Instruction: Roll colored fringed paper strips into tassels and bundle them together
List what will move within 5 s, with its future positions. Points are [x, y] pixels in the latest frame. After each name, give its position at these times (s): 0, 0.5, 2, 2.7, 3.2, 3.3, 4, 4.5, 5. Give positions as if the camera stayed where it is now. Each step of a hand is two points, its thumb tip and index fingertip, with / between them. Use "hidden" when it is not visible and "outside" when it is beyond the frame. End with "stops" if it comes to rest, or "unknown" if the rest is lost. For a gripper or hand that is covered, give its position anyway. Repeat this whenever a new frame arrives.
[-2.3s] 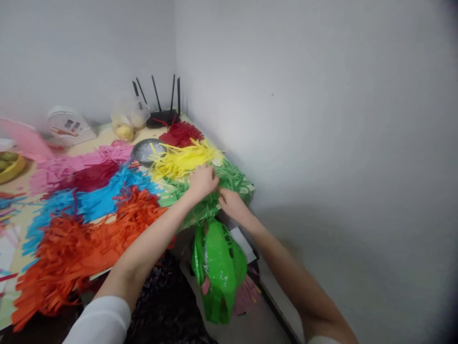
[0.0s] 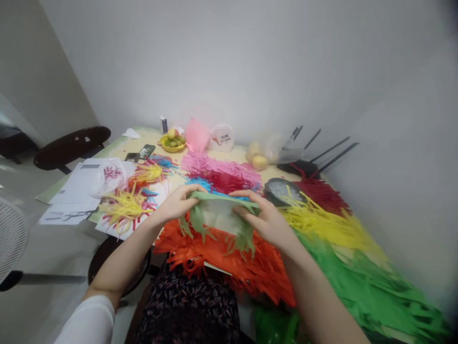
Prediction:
green fringed paper strip: [218, 210] [226, 209] [226, 212] [227, 211] [223, 210] [223, 210] [223, 211] [223, 214] [222, 214]
left hand: [200, 201]/[208, 200] [201, 206]/[219, 192] [221, 212]/[210, 208] [206, 207]/[206, 214] [211, 210]/[207, 208] [209, 211]/[210, 207] [205, 207]/[208, 211] [207, 214]/[207, 215] [206, 211]/[211, 214]
right hand: [236, 207]/[229, 197] [251, 208]/[237, 209] [235, 213]/[240, 216] [245, 218]/[244, 223] [235, 213]/[233, 201] [235, 213]/[233, 212] [241, 218]/[235, 219] [236, 218]/[235, 220] [236, 218]/[230, 215]

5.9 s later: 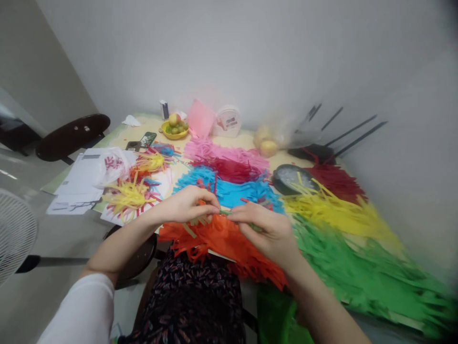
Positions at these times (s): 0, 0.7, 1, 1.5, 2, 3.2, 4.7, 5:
green fringed paper strip: [225, 211] [228, 195] [251, 175] [194, 162] [209, 178] [192, 223] hidden [175, 155]
left hand: [221, 212]/[220, 220] [216, 191]/[225, 190] [235, 173]/[240, 173] [192, 147]/[189, 149] [213, 165]/[208, 166] [213, 201]/[210, 200] unknown
right hand: [240, 220]/[227, 223] [223, 196]/[219, 197] [232, 174]/[232, 173] [282, 169]/[285, 169] [285, 160]/[285, 161] [215, 196]/[215, 200] [311, 227]/[308, 221] [431, 280]/[416, 279]

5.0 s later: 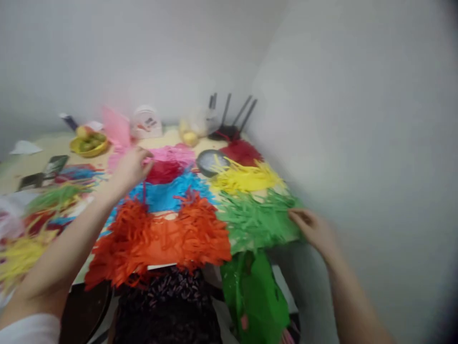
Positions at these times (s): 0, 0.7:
green fringed paper strip: [259, 218] [266, 211]
left hand: [157, 163]/[156, 162] [295, 235]/[288, 222]
right hand: [292, 215]/[288, 217] [303, 228]/[296, 226]

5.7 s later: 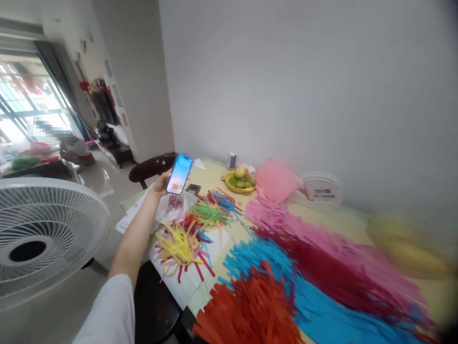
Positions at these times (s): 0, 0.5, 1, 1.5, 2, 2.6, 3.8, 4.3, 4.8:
green fringed paper strip: hidden hidden outside outside [384, 340] outside outside outside outside
smartphone with glossy screen: [180, 174] [214, 174] [214, 179] stops
left hand: [174, 172]/[182, 169] [221, 172]/[217, 171] [259, 162]/[256, 160] [378, 302]/[385, 314] [338, 306]/[327, 322] [349, 307]/[344, 293] outside outside outside

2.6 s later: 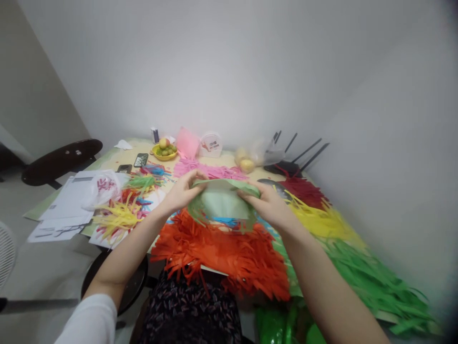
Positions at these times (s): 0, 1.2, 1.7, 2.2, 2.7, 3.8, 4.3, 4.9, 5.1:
green fringed paper strip: [223, 202] [230, 211] [228, 215] [226, 211] [227, 212] [226, 210] [222, 212] [224, 215] [221, 217]
left hand: [206, 184]/[207, 182] [222, 219]/[217, 218] [218, 215]/[206, 217] [213, 206]/[218, 208] [207, 209]/[211, 218] [209, 207]/[211, 212] [209, 211]/[215, 207] [210, 214]/[217, 216] [207, 217]/[214, 221]
right hand: [236, 192]/[234, 195] [251, 209]/[244, 223] [235, 216]/[238, 222] [242, 213]/[239, 212] [244, 217]/[244, 222] [241, 216]/[238, 217] [234, 217]/[230, 213] [235, 216]/[231, 218] [237, 223]/[229, 224]

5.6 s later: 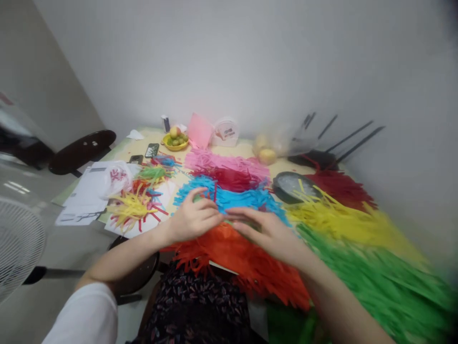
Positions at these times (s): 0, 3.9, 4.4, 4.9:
green fringed paper strip: [225, 219] hidden [289, 203] [289, 200]
small black phone: [136, 159] [182, 154] [186, 161] [186, 161]
left hand: [217, 220]/[223, 224] [189, 157]/[183, 155] [177, 160]/[174, 158] [178, 156]/[175, 152]

